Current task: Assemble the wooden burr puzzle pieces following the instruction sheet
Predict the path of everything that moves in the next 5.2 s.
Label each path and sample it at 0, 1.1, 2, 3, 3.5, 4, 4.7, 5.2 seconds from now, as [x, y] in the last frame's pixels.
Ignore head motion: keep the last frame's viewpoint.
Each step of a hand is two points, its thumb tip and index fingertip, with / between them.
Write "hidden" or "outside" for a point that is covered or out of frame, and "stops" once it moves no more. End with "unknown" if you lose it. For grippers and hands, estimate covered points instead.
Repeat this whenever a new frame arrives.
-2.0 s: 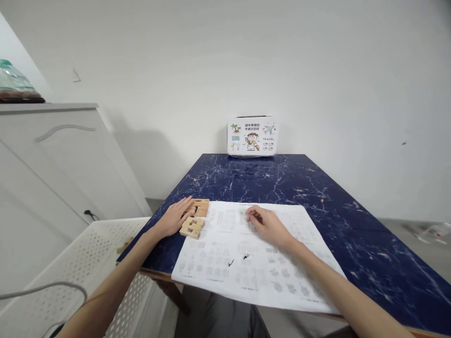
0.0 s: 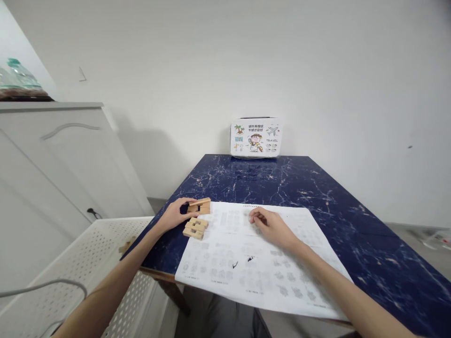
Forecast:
flat slotted brown wooden puzzle piece: [199, 210] [200, 209] [201, 205] [200, 202] [222, 193] [259, 203] [247, 201] [243, 196]
flat slotted brown wooden puzzle piece: [199, 204] [201, 204] [202, 202] [201, 199] [224, 190] [262, 207] [258, 211] [257, 213]
flat slotted brown wooden puzzle piece: [200, 200] [202, 201] [203, 200] [202, 196] [223, 188] [260, 214] [265, 218] [264, 220]
left hand: [199, 213]/[196, 202] [196, 203]/[198, 203] [200, 207]/[199, 204] [201, 204]/[197, 203] [224, 197]/[220, 195] [260, 205]/[256, 206] [251, 201]/[246, 201] [245, 197]/[245, 192]
right hand: [256, 219]/[250, 219] [256, 219]/[250, 219] [256, 219]/[251, 219] [258, 218]/[251, 217] [257, 210]/[254, 210] [268, 196]/[267, 206] [266, 201]/[267, 211] [265, 203]/[265, 211]

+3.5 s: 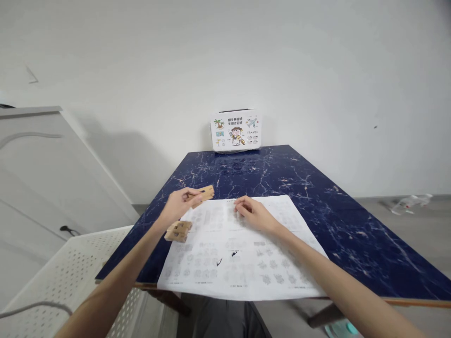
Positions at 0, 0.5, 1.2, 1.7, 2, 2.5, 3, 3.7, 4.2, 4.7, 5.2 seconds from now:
flat slotted brown wooden puzzle piece: [202, 194] [239, 199] [228, 199] [225, 195] [227, 196] [226, 196] [227, 196] [229, 195] [238, 199] stops
flat slotted brown wooden puzzle piece: [202, 192] [241, 204] [239, 208] [239, 210] [238, 213] [237, 213] [237, 216] [249, 190] [247, 191] stops
flat slotted brown wooden puzzle piece: [202, 189] [241, 210] [246, 214] [246, 216] [248, 212] [245, 218] [242, 223] stops
left hand: [203, 198]/[201, 196] [239, 202]/[237, 203] [231, 198]/[228, 199] [225, 195]/[227, 190] [229, 199]/[229, 190] [226, 195]/[226, 193] [227, 196]/[227, 193] [231, 199]/[232, 191] [237, 205]/[238, 197] [237, 208]/[238, 199] [238, 208]/[239, 199]
right hand: [238, 207]/[235, 207] [246, 191]/[248, 202] [245, 197]/[249, 206] [245, 199]/[247, 206] [250, 196]/[249, 201] [246, 200]/[249, 209] [240, 215]/[237, 209] [252, 191]/[248, 194] [246, 199]/[241, 188] [247, 200]/[242, 184] [246, 203]/[240, 186]

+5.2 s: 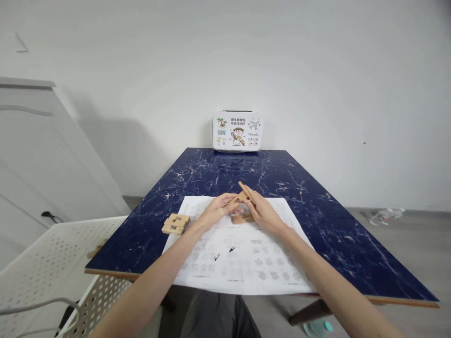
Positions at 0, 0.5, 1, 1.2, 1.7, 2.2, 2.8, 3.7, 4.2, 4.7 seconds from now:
flat slotted brown wooden puzzle piece: [237, 199] [238, 200] [238, 201] [238, 201] [240, 201] [241, 201] [232, 194] [223, 189] [226, 190] [231, 193]
flat slotted brown wooden puzzle piece: [247, 192] [246, 192] [247, 194] [247, 194] [242, 196] [240, 196] [232, 192] [224, 187] [227, 187] [232, 191]
flat slotted brown wooden puzzle piece: [245, 219] [245, 219] [245, 219] [245, 219] [245, 219] [245, 219] [245, 219] [241, 208] [245, 196] [244, 190]
left hand: [240, 205]/[240, 197] [240, 206]/[241, 198] [241, 207]/[242, 198] [242, 207]/[243, 198] [243, 208]/[242, 203] [243, 207]/[240, 204] [232, 193]/[234, 197] [223, 188]/[223, 192] [226, 190]/[226, 193] [231, 194]/[232, 195]
right hand: [246, 201]/[242, 184] [247, 200]/[241, 184] [243, 204]/[241, 185] [244, 203]/[241, 185] [245, 204]/[237, 192] [246, 206]/[236, 193] [245, 202]/[242, 185] [238, 210]/[243, 216] [255, 191]/[251, 193] [252, 192]/[249, 195]

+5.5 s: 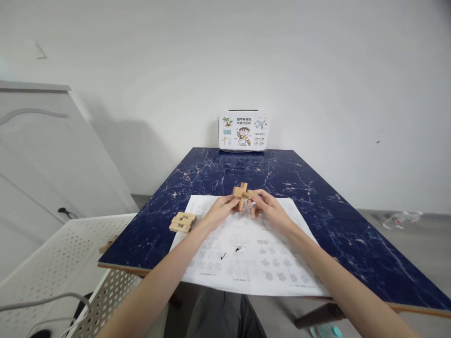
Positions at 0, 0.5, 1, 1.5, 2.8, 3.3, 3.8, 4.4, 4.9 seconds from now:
left hand: [242, 198]/[245, 202] [243, 196]/[245, 208] [238, 192]/[238, 208] unknown
right hand: [253, 196]/[250, 198] [253, 196]/[252, 201] [247, 202]/[247, 207] [245, 206]/[246, 213] [251, 201]/[251, 207] [251, 201]/[251, 207] [252, 201]/[253, 208] [250, 204]/[246, 195] [255, 198]/[246, 191]

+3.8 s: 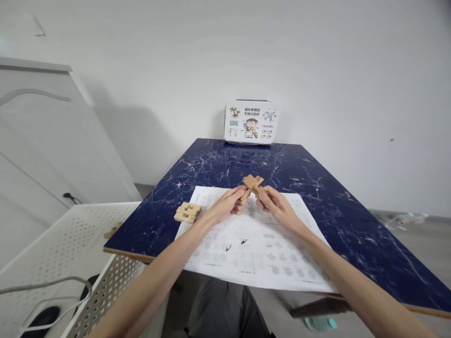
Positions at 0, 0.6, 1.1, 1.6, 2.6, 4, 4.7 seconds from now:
left hand: [248, 188]/[243, 199] [250, 188]/[248, 191] [252, 190]/[246, 179] [254, 194]/[248, 181] [259, 199]/[253, 180] [258, 195]/[247, 184] [258, 195]/[248, 182]
right hand: [261, 193]/[260, 200] [258, 196]/[253, 187] [263, 190]/[253, 183] [260, 190]/[250, 191] [264, 185]/[255, 192] [261, 186]/[256, 195] [264, 184]/[259, 190]

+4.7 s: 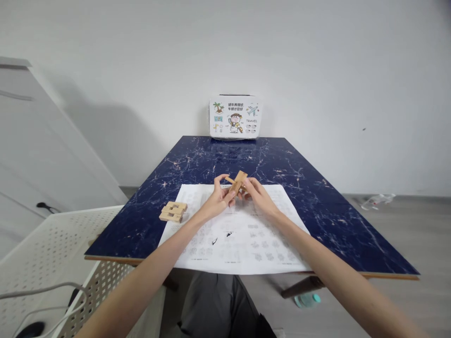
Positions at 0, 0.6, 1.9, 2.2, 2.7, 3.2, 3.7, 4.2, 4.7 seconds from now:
flat slotted brown wooden puzzle piece: [237, 184] [239, 183] [278, 179] stops
flat slotted brown wooden puzzle piece: [235, 182] [237, 183] [278, 179] stops
flat slotted brown wooden puzzle piece: [240, 184] [242, 183] [280, 179] stops
pale notched wooden puzzle block: [177, 206] [177, 206] [177, 206] [177, 206] [175, 210] [186, 209] [217, 201] [215, 213] [214, 211]
pale notched wooden puzzle block: [173, 211] [173, 211] [173, 211] [173, 211] [172, 215] [184, 214] [220, 206] [224, 215] [223, 213]
pale notched wooden puzzle block: [170, 218] [170, 218] [170, 218] [170, 218] [171, 221] [183, 222] [222, 213] [230, 218] [233, 206]
left hand: [238, 191]/[231, 179] [241, 190]/[232, 179] [238, 196]/[237, 189] [240, 209]/[245, 206] [183, 223]/[178, 201] [190, 224]/[184, 203] [231, 214]/[220, 196] [221, 229]/[217, 198] [219, 225]/[216, 198]
right hand: [244, 180]/[241, 186] [237, 186]/[237, 183] [275, 180]/[281, 176] [265, 200]/[266, 191] [232, 194]/[232, 193] [233, 195]/[231, 196] [238, 192]/[236, 195] [230, 210]/[228, 200] [231, 218]/[227, 202]

